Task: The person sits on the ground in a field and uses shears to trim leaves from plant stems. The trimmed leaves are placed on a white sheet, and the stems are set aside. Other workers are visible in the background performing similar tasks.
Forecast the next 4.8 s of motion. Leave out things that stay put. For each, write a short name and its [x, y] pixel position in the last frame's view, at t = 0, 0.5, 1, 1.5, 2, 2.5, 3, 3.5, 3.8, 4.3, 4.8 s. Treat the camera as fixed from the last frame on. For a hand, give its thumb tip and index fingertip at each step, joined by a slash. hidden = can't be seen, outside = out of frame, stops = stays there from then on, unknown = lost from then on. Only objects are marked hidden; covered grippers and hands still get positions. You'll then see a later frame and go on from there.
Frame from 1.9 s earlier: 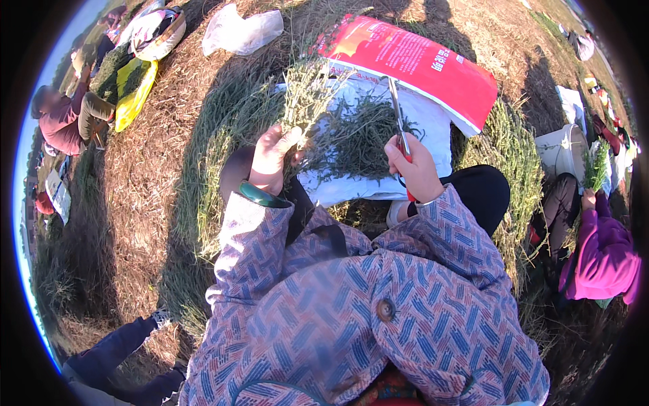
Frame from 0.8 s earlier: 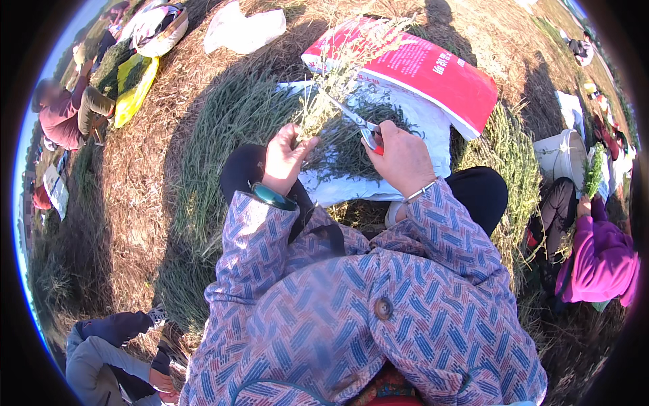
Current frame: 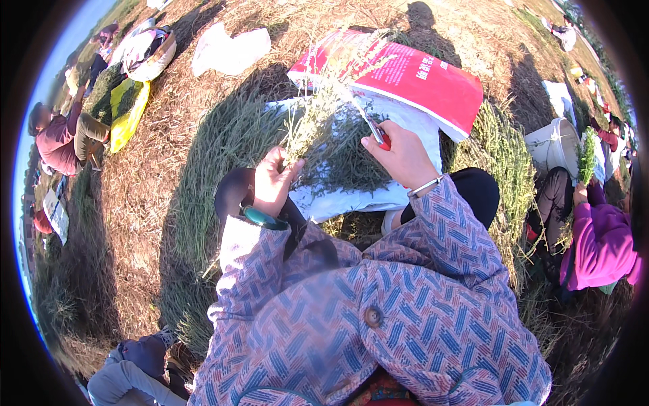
red-handled shears: [373, 128] [405, 107] [380, 128] [393, 116] [381, 124] [380, 127] [398, 128] [393, 128] [398, 132] [400, 127] [412, 122]
right hand: [363, 142]/[383, 141] [392, 119]/[404, 123] [369, 140]/[385, 138] [384, 130]/[398, 128] [381, 141]/[402, 133] [383, 143]/[404, 133] [399, 144]/[419, 133] [397, 143]/[418, 132] [402, 150]/[421, 139] [405, 145]/[422, 128] [407, 137]/[427, 136]

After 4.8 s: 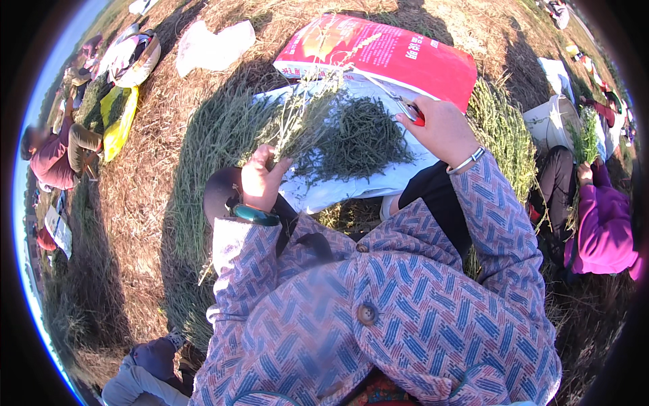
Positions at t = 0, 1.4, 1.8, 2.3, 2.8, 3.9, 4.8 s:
red-handled shears: [402, 104] [381, 122] [370, 120] [391, 116] [400, 110] [381, 124] [388, 107]
right hand: [397, 120]/[419, 117] [383, 139]/[406, 131] [380, 140]/[399, 131] [385, 131]/[406, 127] [387, 122]/[406, 120] [362, 131]/[378, 142] [384, 121]/[400, 113]

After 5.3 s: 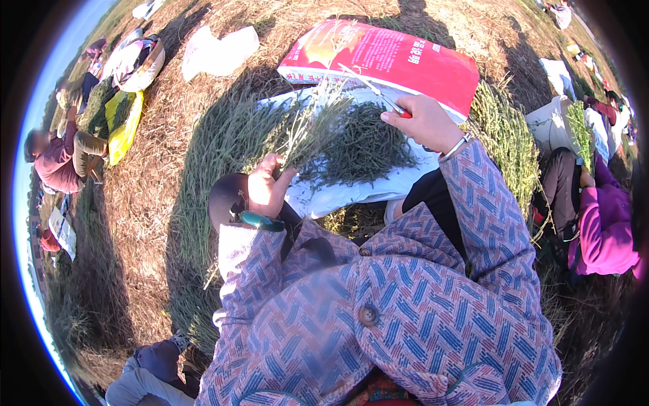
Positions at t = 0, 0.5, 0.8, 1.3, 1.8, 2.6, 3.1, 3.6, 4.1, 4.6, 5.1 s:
red-handled shears: [390, 104] [367, 123] [375, 124] [389, 137] [402, 115] [380, 138] [363, 158] [364, 159] [362, 156] [357, 160] [357, 157]
bunch of pale green stems: [305, 130] [304, 131] [304, 129] [282, 128] [275, 130] [277, 133] stops
left hand: [293, 170]/[283, 163] [293, 169]/[283, 163] [293, 167]/[282, 165] [266, 155]/[281, 159] [256, 159]/[272, 166] stops
right hand: [384, 118]/[400, 116] [367, 143]/[390, 139] [370, 140]/[392, 137] [367, 145]/[376, 150] [383, 123]/[389, 127] [365, 150]/[378, 157] [351, 170]/[363, 178] [353, 174]/[363, 179] [352, 170]/[364, 180] [345, 173]/[359, 178] [345, 171]/[362, 179]

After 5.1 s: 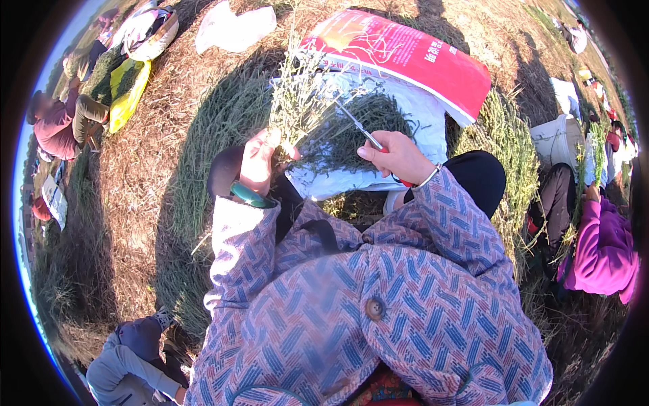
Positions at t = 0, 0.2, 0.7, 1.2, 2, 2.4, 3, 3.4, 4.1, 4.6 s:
red-handled shears: [371, 139] [371, 140] [371, 122] [391, 121] [338, 101] [334, 72] [398, 106] [401, 118] [388, 125] [392, 129]
bunch of pale green stems: [297, 106] [298, 105] [299, 104] [300, 101] [301, 120] [290, 119] [209, 137] [268, 242] [283, 264] hidden
left hand: [274, 128]/[285, 141] [273, 128]/[285, 141] [276, 128]/[290, 133] [279, 128]/[291, 134] [249, 134]/[260, 124] [261, 183]/[251, 172] [223, 200]/[226, 191] [285, 290]/[278, 289] [319, 306]/[314, 304] [278, 269]/[269, 265]
right hand: [358, 151]/[373, 161] [360, 151]/[376, 162] [369, 144]/[388, 138] [378, 133]/[392, 133] [311, 116]/[312, 111] [318, 102]/[313, 88] [377, 111]/[375, 105] [388, 121]/[384, 118] [377, 130]/[376, 129] [381, 135]/[382, 134]

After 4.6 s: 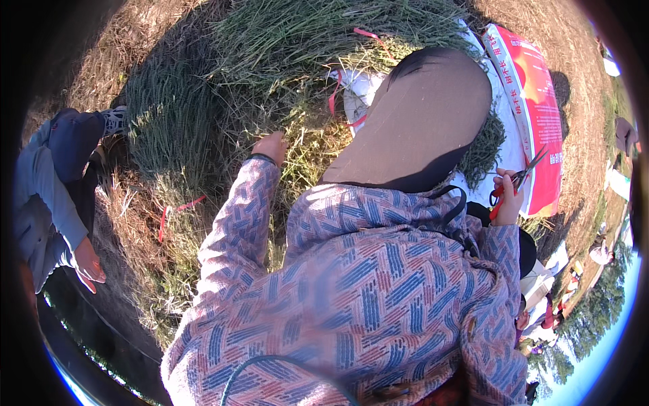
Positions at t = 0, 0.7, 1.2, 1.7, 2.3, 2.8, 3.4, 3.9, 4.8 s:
red-handled shears: [516, 181] [510, 179] [516, 175] [531, 173] [523, 178] [510, 172] [501, 172] [493, 169] [492, 172]
bunch of leafy green stems: hidden hidden hidden hidden hidden hidden [332, 10] outside outside
left hand: [290, 155]/[281, 143] [280, 125]/[280, 120] [228, 100]/[232, 98] [291, 41]/[305, 26] [431, 47]/[438, 43] [315, 82]/[315, 79] [304, 29]/[296, 21] [303, 18]/[297, 15] [271, 19]/[271, 14]
right hand: [507, 174]/[505, 171] [502, 174]/[499, 172] [507, 171]/[504, 167] [516, 173]/[518, 163] [513, 173]/[513, 167] [504, 168]/[502, 162] [494, 167]/[493, 164] [487, 163]/[486, 161] [485, 164]/[485, 161]

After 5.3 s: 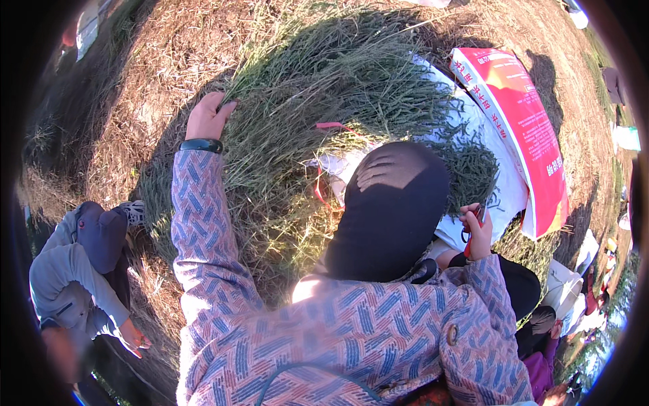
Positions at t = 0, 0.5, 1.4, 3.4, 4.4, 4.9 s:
red-handled shears: [479, 212] [482, 214] [448, 141] [609, 113] [455, 221] [497, 185]
bunch of leafy green stems: [264, 73] [336, 62] outside outside [242, 9] [279, 15]
left hand: [236, 100]/[230, 93] [304, 83]/[298, 83] [235, 57]/[244, 60] [347, 160]/[352, 160] [338, 69]/[333, 66] [388, 70]/[365, 49]
right hand: [469, 212]/[469, 208] [469, 215]/[469, 212] [428, 150]/[436, 141] unknown

